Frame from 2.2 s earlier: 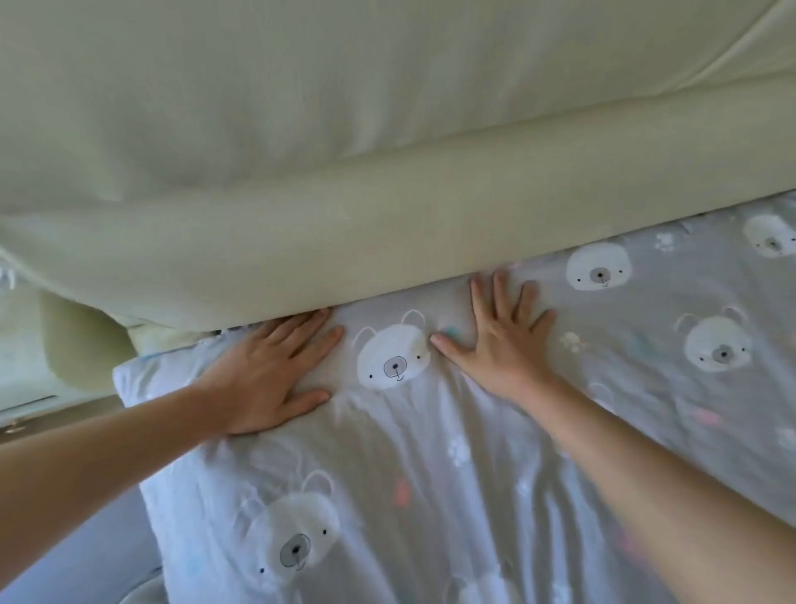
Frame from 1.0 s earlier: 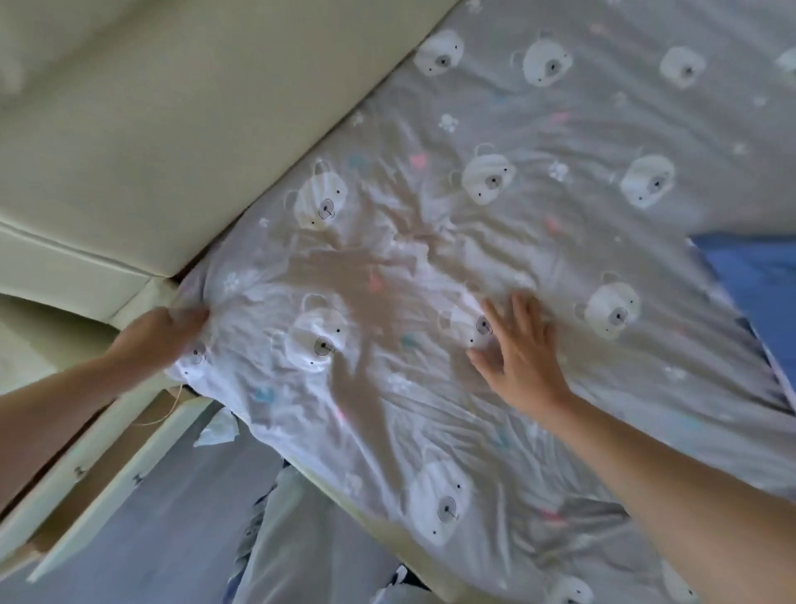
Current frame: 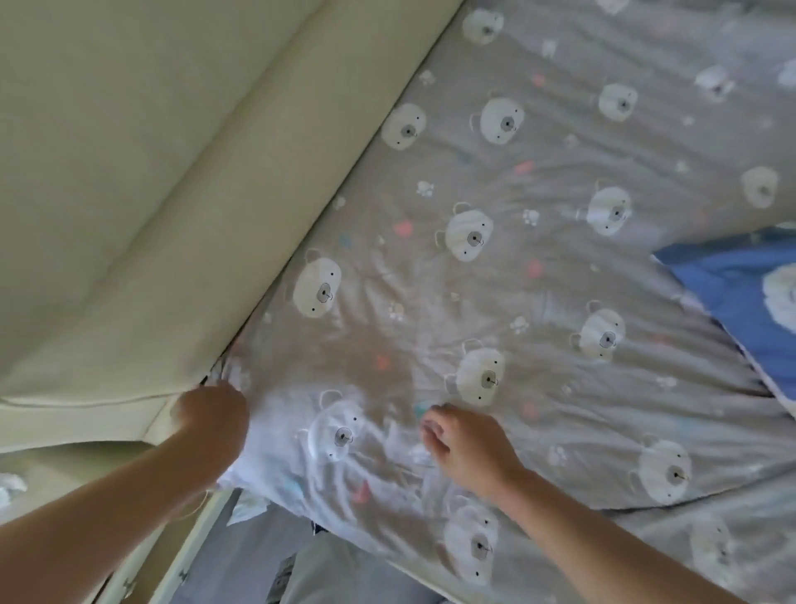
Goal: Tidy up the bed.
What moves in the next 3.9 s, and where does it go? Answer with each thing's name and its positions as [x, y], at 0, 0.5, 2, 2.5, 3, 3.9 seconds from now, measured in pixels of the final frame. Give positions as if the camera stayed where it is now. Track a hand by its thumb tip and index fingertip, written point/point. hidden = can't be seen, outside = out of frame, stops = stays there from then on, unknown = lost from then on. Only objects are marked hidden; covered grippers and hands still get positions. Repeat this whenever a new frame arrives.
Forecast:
grey bear-print duvet: [547, 311] [505, 355] [511, 337] [496, 316] outside outside
blue heart-print pillow: [752, 299] [752, 299] [752, 299] [752, 299] outside outside
left hand: [233, 433]/[219, 396] [353, 395]/[341, 342] [409, 203]/[393, 172] [533, 207]/[533, 171] [490, 213]/[471, 185] outside
right hand: [425, 426]/[428, 426] [559, 540]/[612, 524] [682, 345]/[714, 342] [605, 253]/[625, 233] [764, 386]/outside outside

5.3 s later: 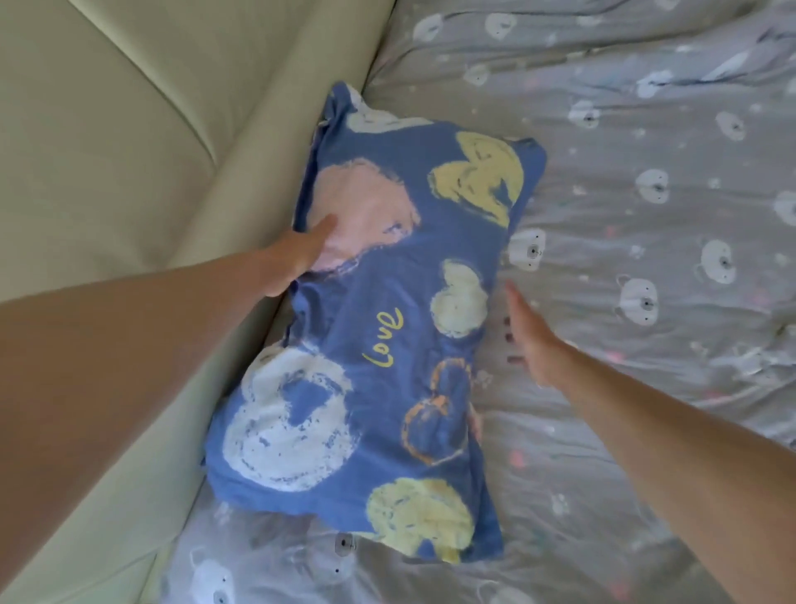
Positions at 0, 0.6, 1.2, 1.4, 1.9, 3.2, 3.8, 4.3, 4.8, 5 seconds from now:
grey bear-print duvet: [647, 274] [647, 274] [647, 274] [647, 274] [647, 274] outside outside outside outside outside
blue heart-print pillow: [379, 324] [570, 210] [570, 210] [570, 210] [570, 210] [570, 210] hidden hidden hidden hidden
left hand: [346, 211]/[337, 246] [595, 358]/[588, 337] outside outside outside outside outside outside outside outside
right hand: [507, 278]/[491, 304] [586, 459]/[583, 473] outside outside outside outside outside outside outside outside

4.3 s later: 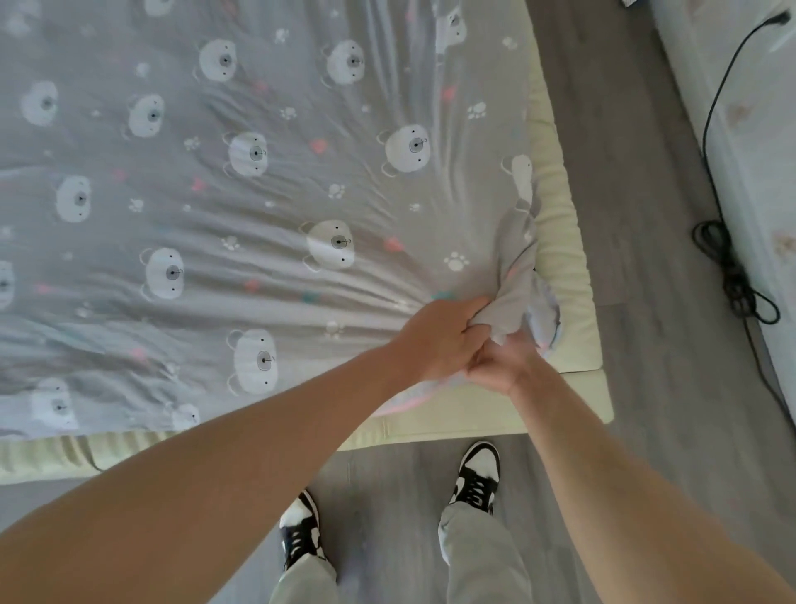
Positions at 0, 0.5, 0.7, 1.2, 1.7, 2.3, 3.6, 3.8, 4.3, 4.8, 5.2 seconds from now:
grey bear-print duvet: [261, 199] [293, 194] [304, 200] [318, 199] [307, 228] [303, 228] [133, 53] stops
left hand: [478, 324]/[491, 322] [477, 361]/[494, 363] [505, 361]/[514, 358] [489, 306]/[503, 298] [439, 362]/[437, 318] [445, 403]/[454, 349] unknown
right hand: [479, 293]/[459, 303] [589, 338]/[596, 342] [630, 291]/[585, 288] [639, 334]/[655, 337] [545, 299]/[578, 273] [582, 302]/[623, 306] unknown

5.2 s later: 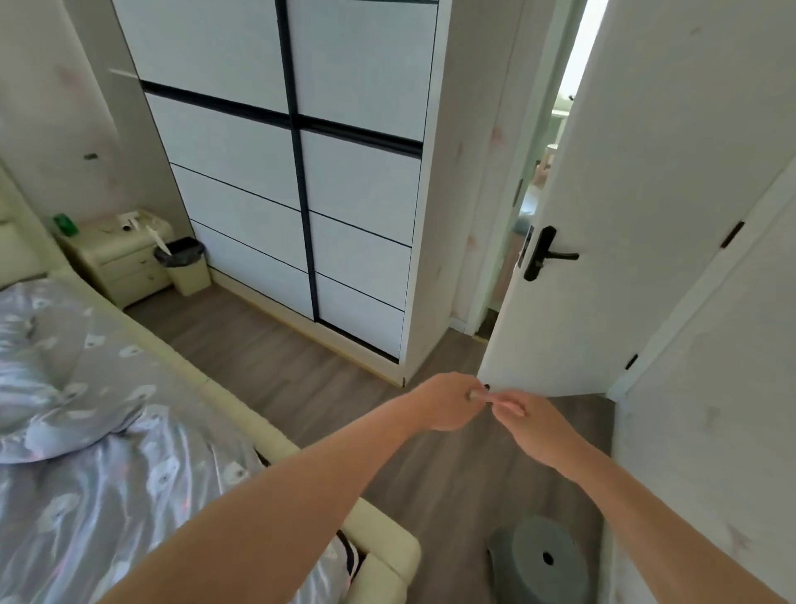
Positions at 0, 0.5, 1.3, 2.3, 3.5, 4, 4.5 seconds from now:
grey bear-print duvet: [87, 473] [87, 473] [87, 473] [87, 473] outside outside outside
left hand: [482, 395]/[483, 393] [380, 241]/[382, 238] [219, 117]/[224, 120] outside outside/[7, 309] outside/[1, 309] outside
right hand: [497, 402]/[482, 403] [382, 239]/[376, 244] [222, 119]/[218, 121] outside [7, 295]/[3, 294] [37, 283]/[43, 285] [52, 280]/[53, 281]

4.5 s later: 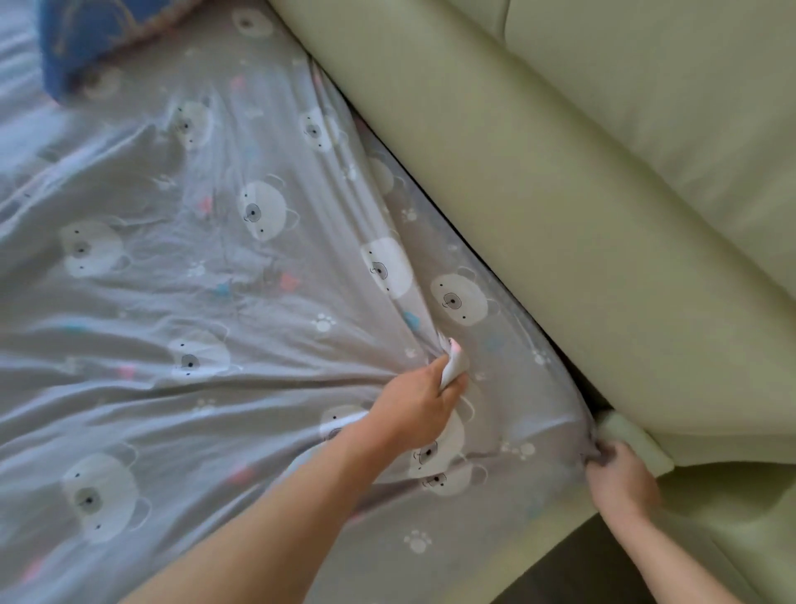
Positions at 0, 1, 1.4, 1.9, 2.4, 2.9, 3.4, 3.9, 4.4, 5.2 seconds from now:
grey bear-print duvet: [199, 286] [161, 325] [179, 325] [185, 352] [176, 363] [205, 357] [220, 392] [192, 415] [200, 424] [139, 394]
left hand: [465, 374]/[453, 381] [293, 522]/[310, 485] [340, 503]/[345, 490] [356, 503]/[356, 499] [352, 541]/[349, 543] [369, 561]/[394, 544] [374, 597]/outside outside outside outside
right hand: [598, 455]/[601, 449] [547, 411]/[551, 402] [566, 368]/[542, 364] [527, 416]/[527, 417] [565, 467]/[560, 462] [600, 413]/[583, 420] [511, 516]/[520, 514] [467, 527]/[462, 519] outside/[450, 571] [542, 379]/[534, 391]

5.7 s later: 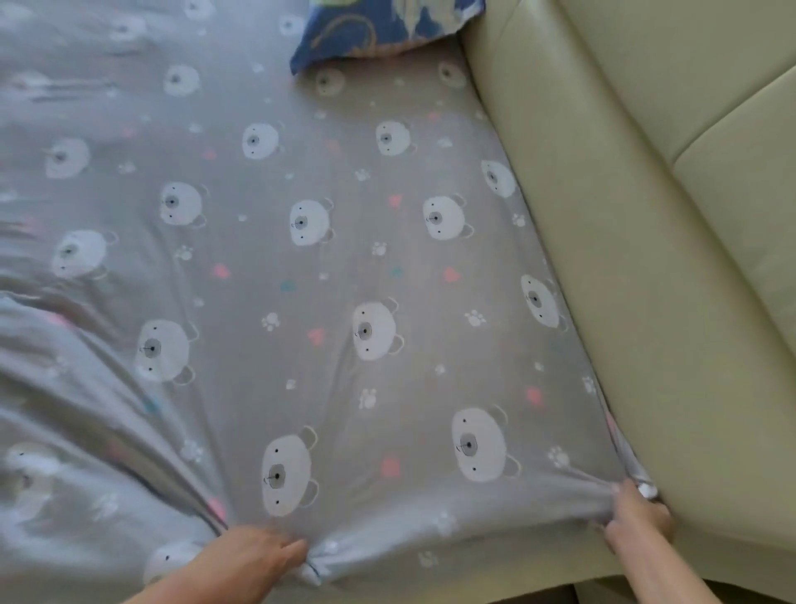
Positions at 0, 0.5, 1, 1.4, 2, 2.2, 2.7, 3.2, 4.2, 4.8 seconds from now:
grey bear-print duvet: [274, 299] [277, 301] [319, 238] [338, 229] [327, 210] [325, 201] [303, 259] [293, 319] outside outside
left hand: [262, 588]/[272, 579] [393, 402]/[391, 344] [378, 318]/[365, 258] [339, 270]/[322, 227] [334, 278]/[321, 234] [333, 279]/[321, 239] [334, 271]/[321, 230] [405, 467]/[402, 398] outside outside
right hand: [623, 486]/[625, 508] [442, 383]/[477, 350] [404, 289]/[431, 255] [522, 327]/[565, 322] [427, 176]/[452, 153] [463, 188]/[488, 172] [481, 205]/[525, 219] [529, 427]/[575, 395] outside outside

